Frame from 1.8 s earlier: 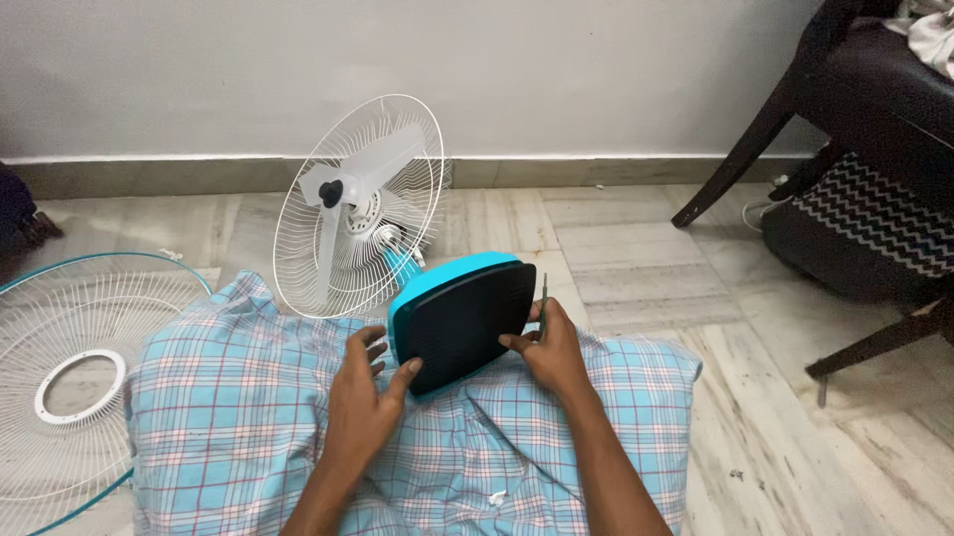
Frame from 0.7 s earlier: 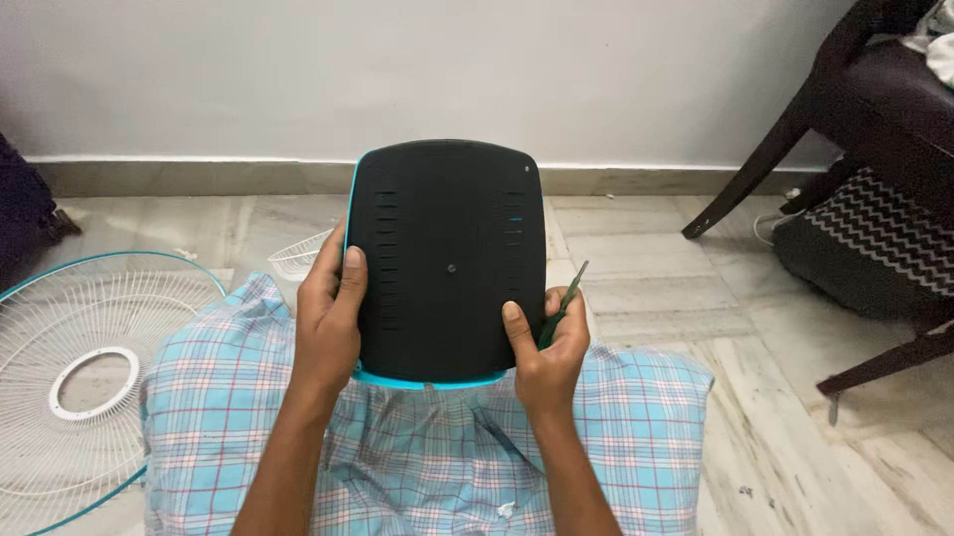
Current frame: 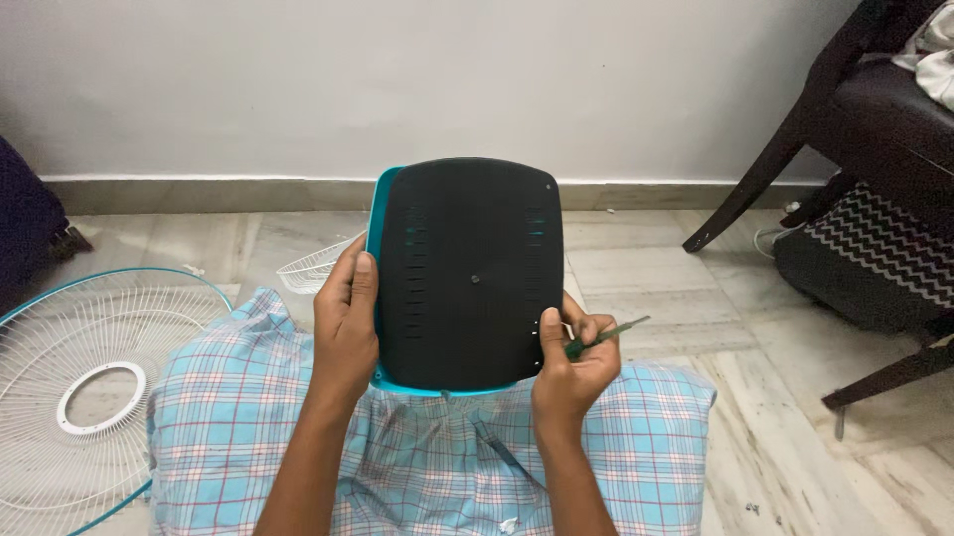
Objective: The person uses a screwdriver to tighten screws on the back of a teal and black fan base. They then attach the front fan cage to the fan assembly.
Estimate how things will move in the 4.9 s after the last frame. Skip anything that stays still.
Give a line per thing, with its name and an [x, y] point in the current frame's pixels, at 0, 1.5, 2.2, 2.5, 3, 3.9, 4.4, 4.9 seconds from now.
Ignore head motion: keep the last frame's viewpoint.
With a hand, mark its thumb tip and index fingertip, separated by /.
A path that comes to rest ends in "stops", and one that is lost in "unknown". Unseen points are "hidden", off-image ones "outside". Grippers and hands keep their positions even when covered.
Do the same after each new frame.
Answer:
teal and white table fan: [377, 246] [376, 230] [373, 229] [374, 237] [401, 297] [390, 294] [366, 253] [366, 268]
black base cover plate: [471, 275] [461, 277] [457, 286] [465, 282] [523, 280] [482, 310] [455, 300] [458, 303]
green screwdriver: [599, 338] [568, 306] [561, 310] [587, 317] [691, 267] [397, 163] [321, 197] [326, 189]
left hand: [365, 260]/[386, 235] [379, 258]/[385, 220] [377, 257]/[383, 220] [381, 256]/[379, 222] [369, 252]/[381, 223] [371, 252]/[394, 235] [350, 246]/[388, 226] [413, 278]/[397, 229]
right hand: [553, 314]/[573, 338] [536, 313]/[541, 313] [516, 333]/[535, 312] [531, 325]/[557, 340] [648, 256]/[660, 278] [429, 188]/[436, 181] [369, 193]/[372, 198] [369, 185]/[364, 189]

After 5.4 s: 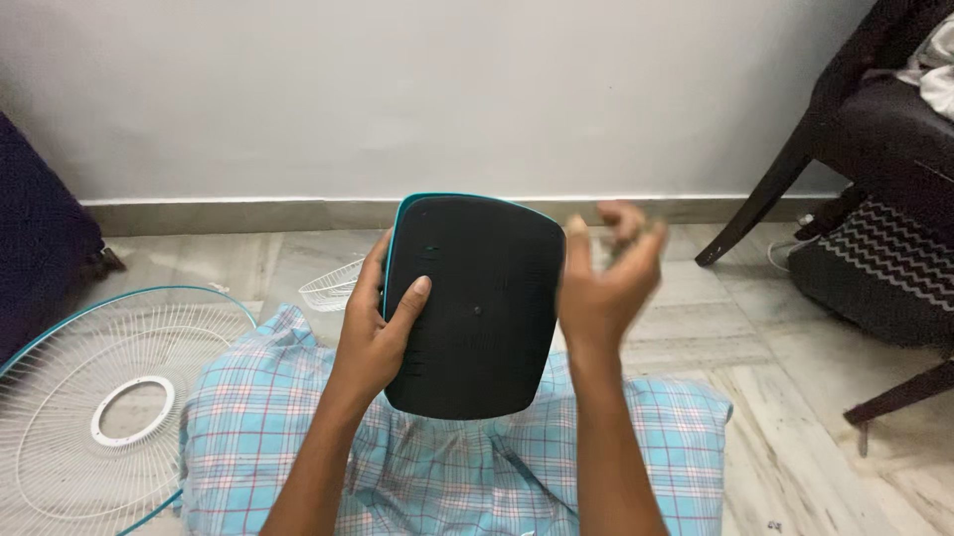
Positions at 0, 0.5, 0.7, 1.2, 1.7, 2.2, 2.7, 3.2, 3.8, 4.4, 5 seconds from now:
teal and white table fan: [389, 268] [382, 228] [381, 215] [327, 290] [375, 232] [327, 291] [325, 295] [320, 295] [337, 284] [338, 282] [434, 235]
black base cover plate: [474, 308] [470, 303] [466, 305] [465, 308] [466, 305] [468, 306] [466, 306] [464, 304] [463, 300] [463, 289] [450, 373]
green screwdriver: [623, 238] [591, 319] [589, 322] [595, 315] [586, 307] [578, 312] [563, 314] [566, 299] [568, 297] [568, 295] [551, 337]
left hand: [425, 282]/[397, 233] [414, 274]/[394, 224] [411, 267]/[390, 223] [408, 259]/[376, 212] [413, 262]/[381, 213] [413, 261]/[379, 213] [413, 262]/[391, 212] [418, 257]/[421, 258] [422, 278]/[416, 286] [426, 272]/[413, 297] [505, 274]/[455, 236]
right hand: [575, 222]/[605, 212] [547, 287]/[566, 297] [543, 287]/[563, 291] [546, 286]/[566, 292] [541, 293]/[565, 280] [538, 286]/[555, 298] [539, 287]/[545, 316] [527, 284]/[570, 264] [533, 278]/[545, 306] [523, 283]/[547, 315] [499, 344]/[535, 358]

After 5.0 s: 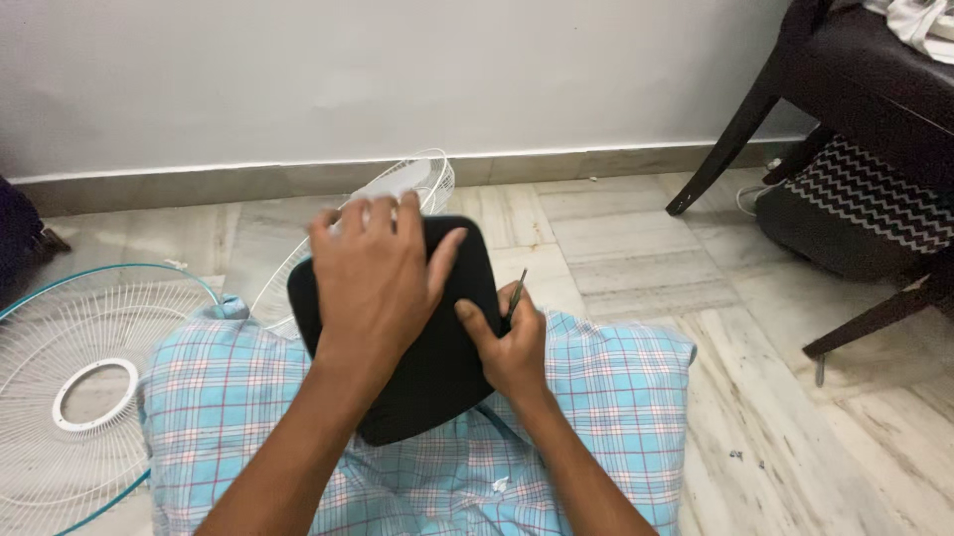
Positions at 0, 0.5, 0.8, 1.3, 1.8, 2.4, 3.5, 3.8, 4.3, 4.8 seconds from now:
teal and white table fan: [402, 201] [406, 240] [416, 216] [419, 219] [415, 232] [402, 246] stops
black base cover plate: [417, 339] [414, 368] [433, 340] [445, 334] [448, 341] [413, 323] stops
green screwdriver: [516, 298] [516, 345] [530, 325] [524, 304] [529, 311] [687, 322] [775, 442] [773, 447] [771, 434] [720, 312]
left hand: [459, 232]/[403, 193] [469, 277]/[404, 279] [495, 257]/[427, 261] [505, 247]/[447, 269] [494, 240]/[454, 279] [646, 316]/[642, 291] [722, 430]/[711, 421] [726, 430]/[717, 417] [735, 414]/[727, 404] [687, 297]/[686, 299]
right hand: [461, 307]/[500, 321] [457, 349]/[502, 360] [476, 325]/[514, 342] [483, 308]/[499, 320] [492, 313]/[506, 325] [677, 312]/[656, 330] [749, 436]/[757, 443] [756, 440]/[759, 447] [751, 423]/[744, 431] [701, 301]/[687, 314]

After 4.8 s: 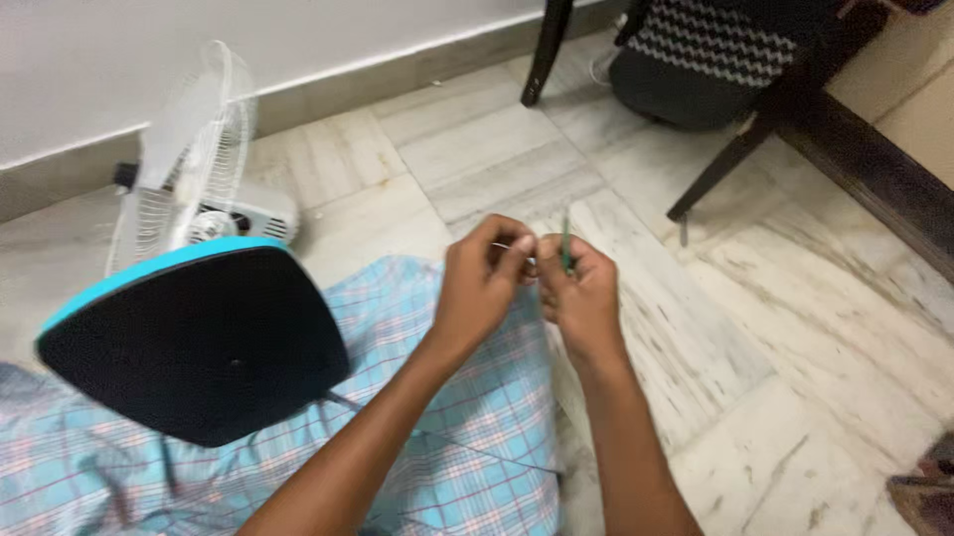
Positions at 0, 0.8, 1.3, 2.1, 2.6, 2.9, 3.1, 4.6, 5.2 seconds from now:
teal and white table fan: [209, 231] [227, 219] [225, 220] [223, 223] [221, 223] [218, 222] [214, 221] [206, 228] [201, 231]
black base cover plate: [206, 342] [276, 351] [276, 355] [270, 358] stops
green screwdriver: [566, 247] [327, 272] [303, 260] [307, 262] [316, 276] [337, 322] [325, 331] [304, 313] [295, 308]
left hand: [527, 239]/[528, 241] [262, 299]/[220, 223] [264, 299]/[230, 254] [267, 302]/[232, 274] [265, 296]/[227, 271] [271, 295]/[227, 265] [274, 294]/[228, 263] [271, 292]/[237, 261] [281, 290]/[246, 266]
right hand: [544, 239]/[535, 256] [283, 270]/[301, 274] [271, 266]/[294, 273] [277, 265]/[282, 248] [277, 269]/[292, 245] [314, 310]/[318, 298] [304, 324]/[305, 306] [294, 313]/[305, 307] [290, 315]/[296, 318]

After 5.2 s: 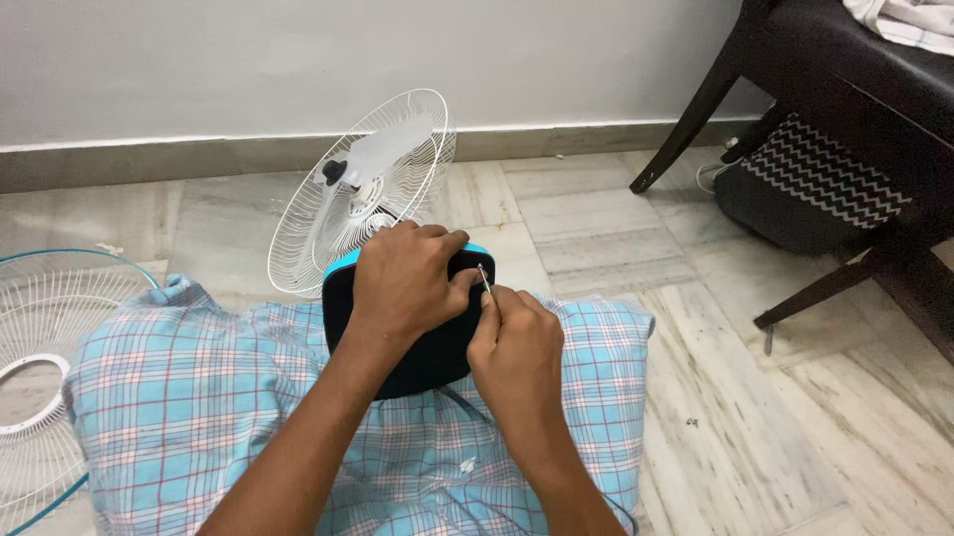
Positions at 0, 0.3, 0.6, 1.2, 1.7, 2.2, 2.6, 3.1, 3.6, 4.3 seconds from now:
black base cover plate: [423, 338] [425, 340] [424, 338] [428, 338] [427, 338] [428, 338] [428, 340] [431, 339] [401, 318] [401, 318]
green screwdriver: [489, 293] [492, 302] [498, 300] [493, 284] [499, 299] [496, 289] [498, 293] [507, 314] [721, 344] [715, 407]
left hand: [476, 278]/[454, 254] [475, 277]/[456, 257] [477, 280]/[457, 255] [480, 277]/[459, 257] [473, 272]/[455, 256] [480, 278]/[458, 259] [478, 280]/[455, 264] [478, 295]/[458, 257] [670, 358]/[674, 334] [697, 416]/[685, 400]
right hand: [488, 296]/[484, 302] [493, 293]/[473, 292] [494, 309]/[503, 297] [497, 293]/[493, 292] [502, 292]/[478, 284] [498, 300]/[500, 302] [506, 292]/[496, 289] [499, 318]/[499, 316] [688, 336]/[687, 339] [701, 409]/[706, 401]

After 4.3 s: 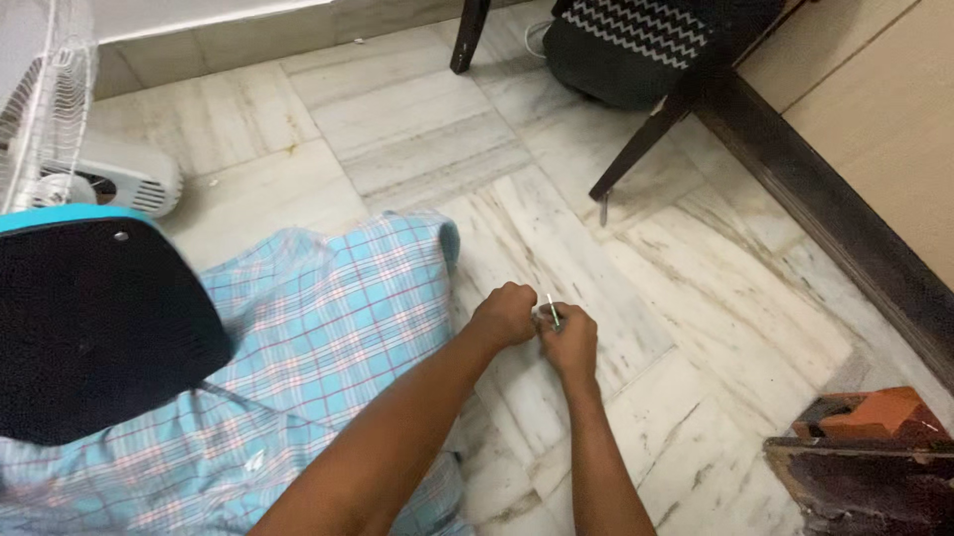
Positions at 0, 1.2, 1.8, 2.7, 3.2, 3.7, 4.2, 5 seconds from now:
teal and white table fan: [60, 194] [60, 194] [60, 194] [63, 181] [59, 181] [69, 184] stops
black base cover plate: [89, 328] [89, 328] [89, 328] [123, 321] [123, 324] [132, 323] [140, 318] [140, 318]
green screwdriver: [555, 314] [528, 263] [12, 492] [36, 492] [27, 496] [15, 500] [67, 522] outside
small silver screw: hidden [479, 258] outside hidden hidden hidden [16, 497] [14, 498]
left hand: [537, 329]/[526, 314] [469, 282]/[477, 238] outside outside outside outside/[8, 437] [1, 456]/[13, 425] [4, 456]/[17, 417]
right hand: [542, 320]/[547, 309] [490, 252]/[487, 250] outside outside [8, 515]/outside outside outside/[72, 533] outside

